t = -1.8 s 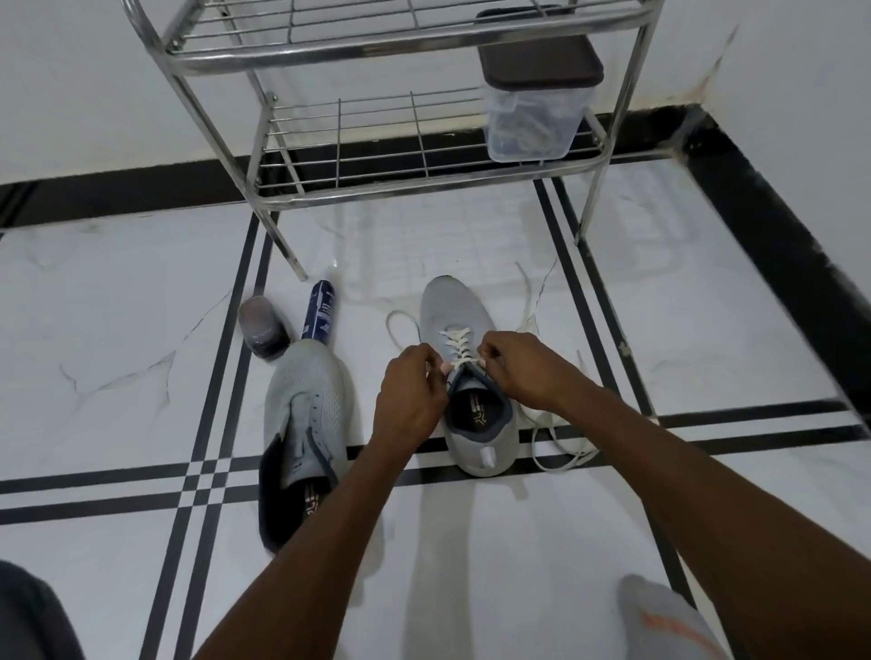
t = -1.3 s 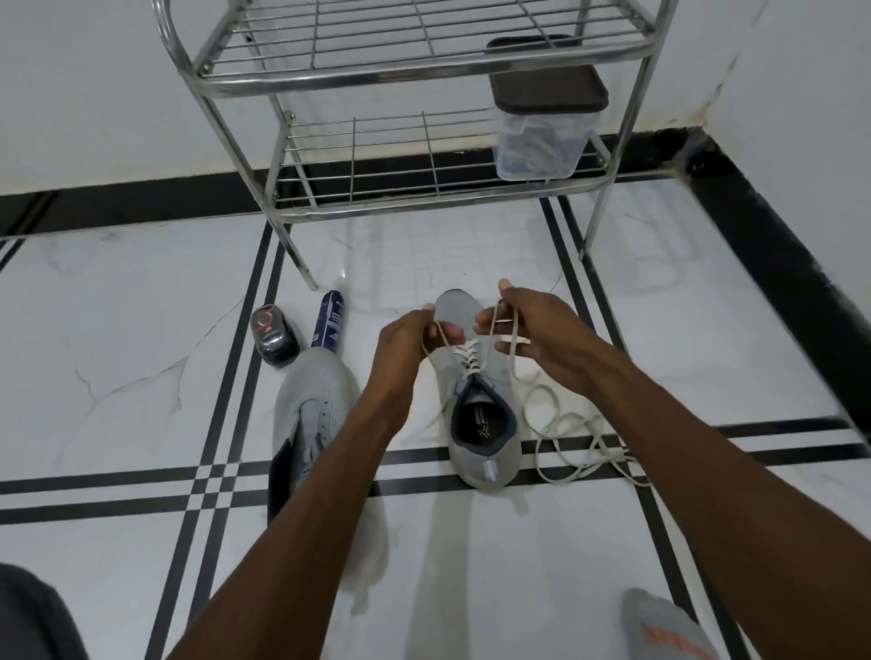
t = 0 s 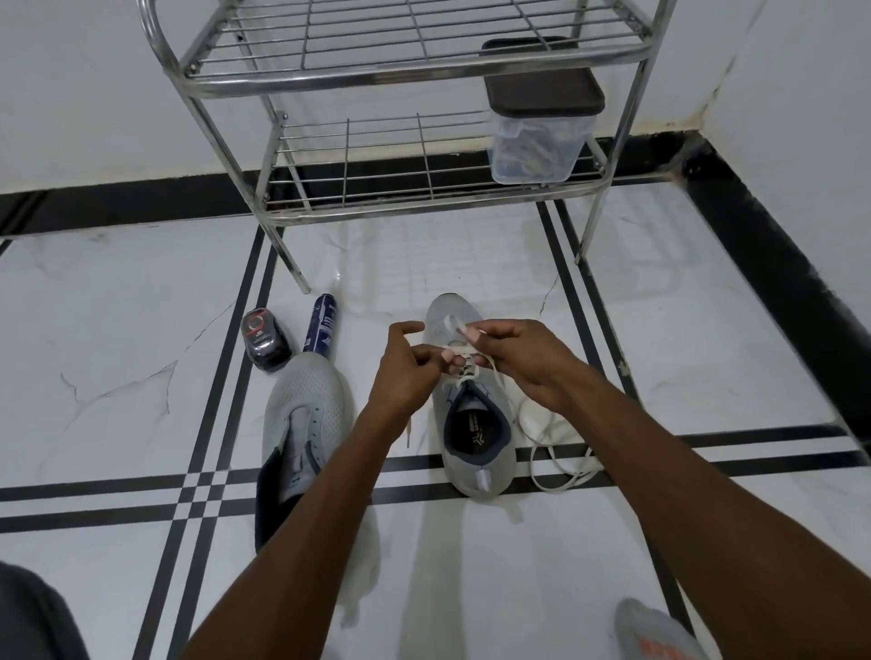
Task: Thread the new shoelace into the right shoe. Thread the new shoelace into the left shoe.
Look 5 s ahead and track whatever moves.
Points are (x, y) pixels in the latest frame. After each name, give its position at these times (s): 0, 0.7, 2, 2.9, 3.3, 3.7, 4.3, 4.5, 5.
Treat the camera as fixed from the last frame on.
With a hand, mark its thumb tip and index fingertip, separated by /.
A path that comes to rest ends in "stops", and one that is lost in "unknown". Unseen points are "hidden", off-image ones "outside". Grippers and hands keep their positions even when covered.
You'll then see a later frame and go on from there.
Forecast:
white shoelace: (465, 359) (461, 360) (459, 370) (462, 371) (467, 372) (476, 372) stops
white shoelace: (555, 442) (555, 442) (555, 442) (555, 442) (555, 442) (595, 467) (432, 323) (382, 331) (368, 388)
left hand: (448, 351)/(424, 327) (457, 347)/(465, 343) (447, 382)/(447, 370) (437, 377)/(439, 376) (460, 359)/(455, 372) (471, 364)/(463, 371) (423, 351)/(461, 351) (363, 348)/(415, 348) (335, 409)/(344, 418)
right hand: (467, 334)/(461, 333) (469, 349)/(481, 343) (467, 377)/(468, 369) (496, 381)/(499, 391) (555, 475)/(567, 403) (598, 460)/(582, 459) (444, 343)/(440, 340) (407, 340)/(404, 341) (401, 419)/(396, 402)

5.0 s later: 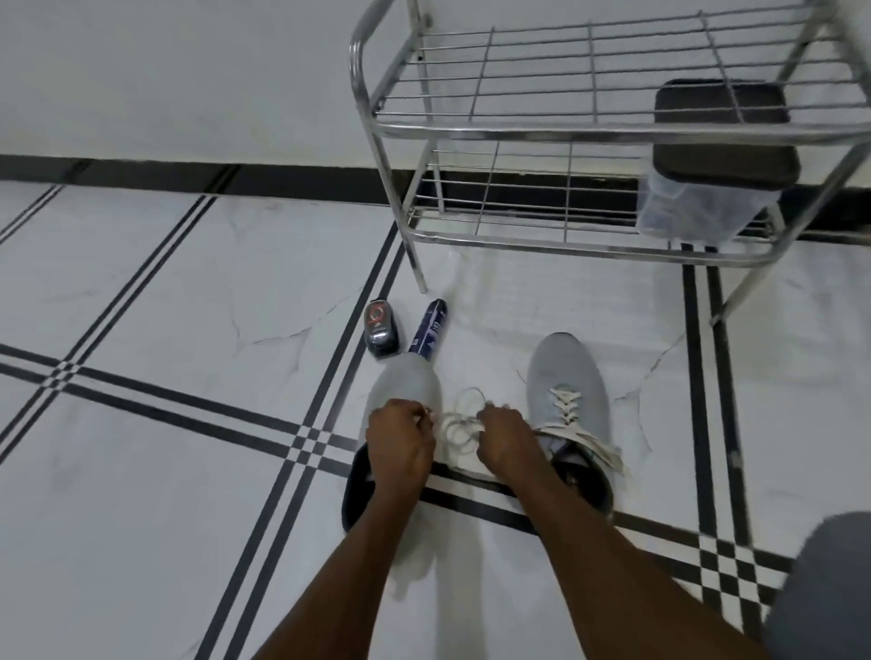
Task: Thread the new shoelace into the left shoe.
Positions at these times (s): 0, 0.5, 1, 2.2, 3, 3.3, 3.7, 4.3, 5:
white shoelace: (461, 427) (460, 438) (448, 448) (396, 436) (394, 438) (380, 432) (386, 434) (384, 434) (388, 440)
grey sneaker: (388, 438) (388, 438) (388, 438) (407, 482) stops
left hand: (426, 415)/(432, 425) (435, 415)/(436, 422) (429, 399)/(425, 397) (387, 434)/(392, 430) (399, 425)/(400, 428) (362, 432)/(367, 427) (391, 427)/(382, 411) (385, 435)/(382, 418) (401, 433)/(401, 426)
right hand: (481, 438)/(479, 419) (492, 438)/(484, 414) (462, 384)/(469, 385) (409, 428)/(408, 430) (412, 430)/(411, 437) (413, 431)/(423, 443) (413, 427)/(420, 436) (411, 430)/(412, 434) (419, 438)/(416, 423)

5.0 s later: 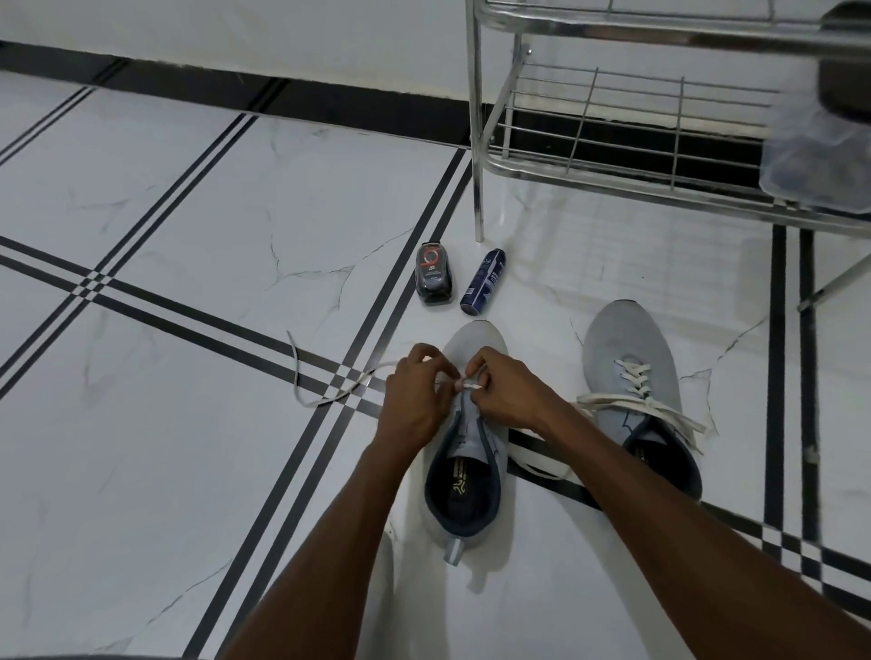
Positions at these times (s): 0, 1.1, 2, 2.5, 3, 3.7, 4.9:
white shoelace: (456, 385) (453, 385) (482, 378) (484, 336) (459, 367) (476, 356) (459, 382)
left hand: (453, 383)/(454, 377) (448, 385)/(440, 380) (475, 375)/(464, 346) (498, 357)/(487, 325) (485, 356)/(482, 338) (473, 359)/(471, 361) (479, 368)/(486, 363)
right hand: (473, 391)/(470, 375) (484, 380)/(482, 382) (494, 347)/(499, 361) (500, 330)/(505, 336) (489, 329)/(493, 334) (493, 341)/(502, 341) (481, 357)/(498, 362)

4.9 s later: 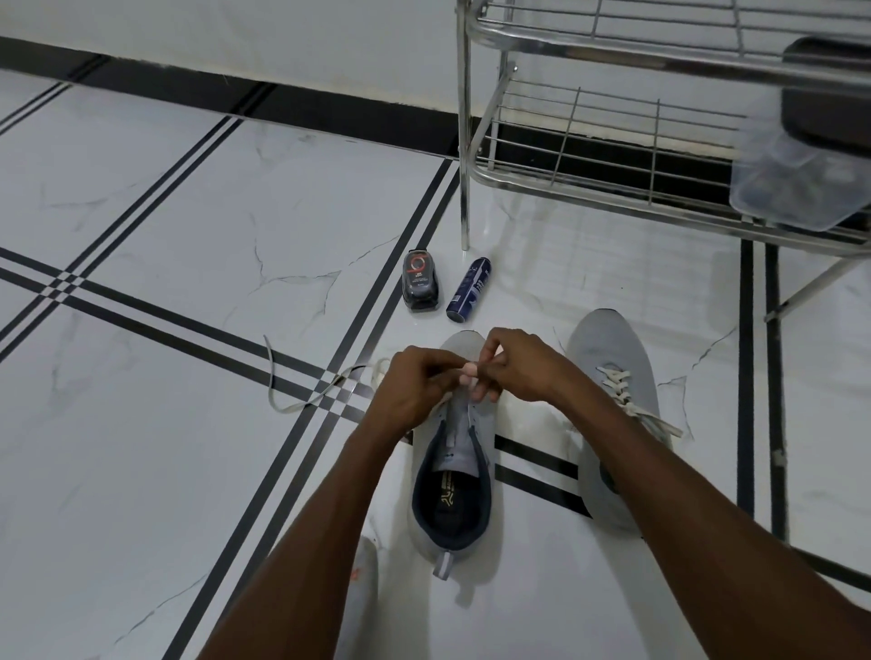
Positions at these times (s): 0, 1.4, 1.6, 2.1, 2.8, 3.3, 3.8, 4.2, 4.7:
white shoelace: (446, 388) (387, 382) (386, 384) (385, 383) (385, 396) (394, 393) (479, 385) (475, 385) (449, 389)
grey sneaker: (455, 445) (463, 445) (463, 445) (461, 443) (476, 452) (470, 445) (461, 446) stops
left hand: (466, 374)/(473, 369) (457, 401)/(459, 403) (456, 397)/(456, 400) (463, 397)/(467, 398) (484, 400)/(475, 415) (480, 400)/(475, 410) (468, 403)/(466, 412) (466, 402)/(466, 411) (376, 384)/(396, 407)
right hand: (468, 363)/(485, 367) (480, 399)/(473, 395) (479, 398)/(473, 395) (479, 403)/(474, 395) (484, 391)/(488, 406) (503, 378)/(509, 353) (614, 303)/(618, 292) (514, 362)/(511, 363) (464, 372)/(482, 391)

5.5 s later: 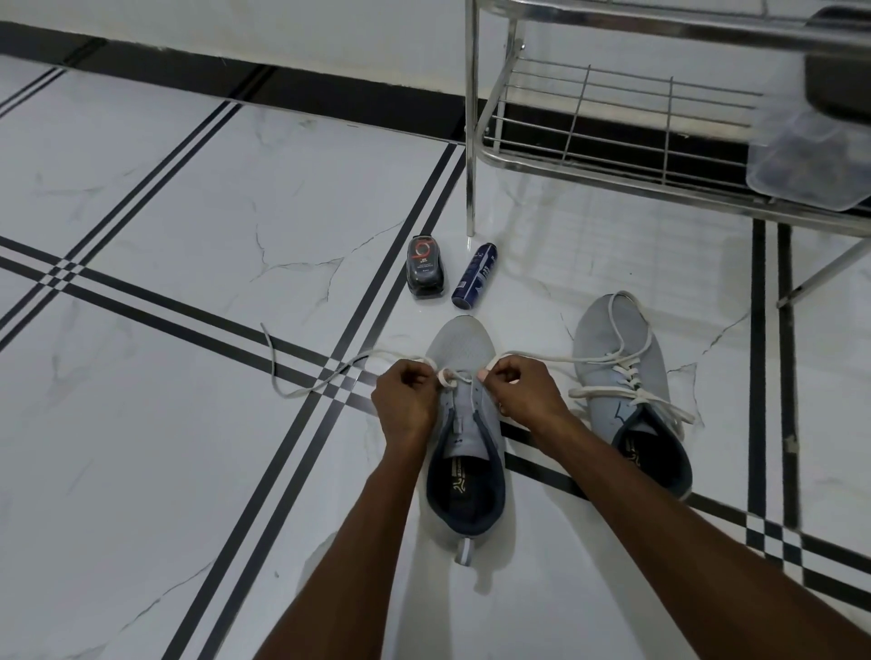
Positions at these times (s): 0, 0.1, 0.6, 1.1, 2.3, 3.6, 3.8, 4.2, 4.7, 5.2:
white shoelace: (457, 374) (460, 374) (459, 373) (458, 375) (470, 284) outside outside (458, 60) (453, 343) (457, 367)
grey sneaker: (464, 431) (465, 429) (466, 423) (465, 422) hidden hidden hidden hidden hidden (499, 321)
left hand: (436, 375)/(432, 376) (411, 365)/(412, 373) (408, 362)/(412, 374) (419, 366)/(423, 380) (421, 198)/(453, 217) outside outside outside (438, 343)/(428, 343) (454, 375)/(460, 367)
right hand: (478, 371)/(484, 381) (483, 368)/(486, 381) (484, 364)/(488, 377) (480, 365)/(483, 378) (500, 187)/(474, 214) outside outside outside (474, 352)/(463, 353) (463, 371)/(465, 374)

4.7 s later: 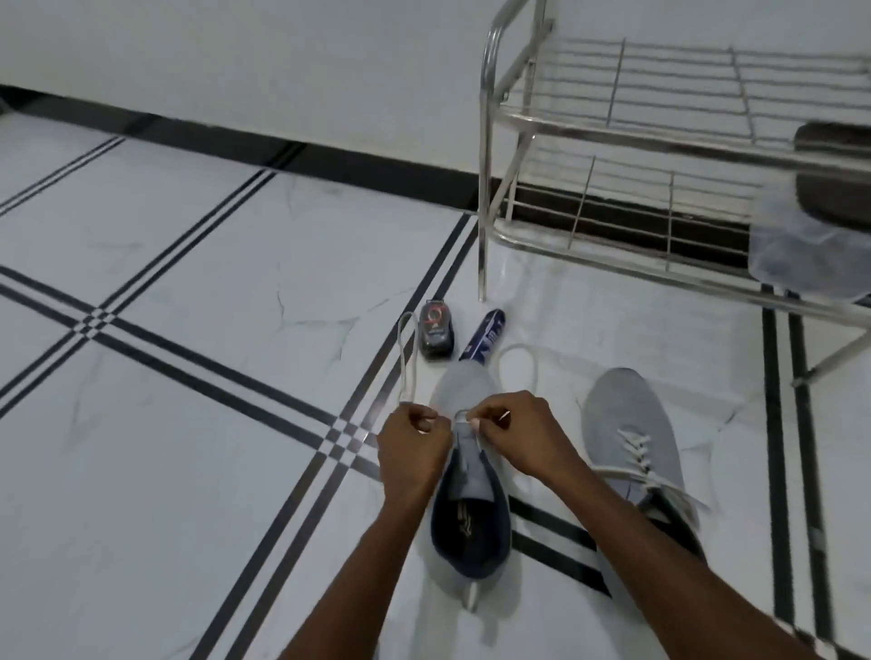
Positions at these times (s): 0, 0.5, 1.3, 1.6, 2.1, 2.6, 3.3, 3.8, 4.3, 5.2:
white shoelace: (460, 414) (464, 437) (457, 435) (456, 435) (451, 438) (428, 434) (434, 433) (416, 434) (410, 444) (421, 421)
grey sneaker: (468, 476) (473, 486) (479, 486) stops
left hand: (445, 413)/(436, 412) (460, 447)/(467, 438) (456, 442)/(462, 440) (417, 439)/(427, 437) (433, 439)/(434, 439) (402, 434)/(402, 437) (448, 427)/(444, 418) (409, 405)/(416, 427) (397, 415)/(403, 447) (398, 403)/(397, 427)
right hand: (481, 424)/(470, 424) (470, 441)/(472, 444) (461, 434)/(473, 443) (477, 461)/(476, 475) (472, 458)/(468, 465) (480, 457)/(476, 459) (480, 462)/(476, 478) (418, 434)/(410, 420) (422, 432)/(412, 447) (448, 425)/(434, 427)

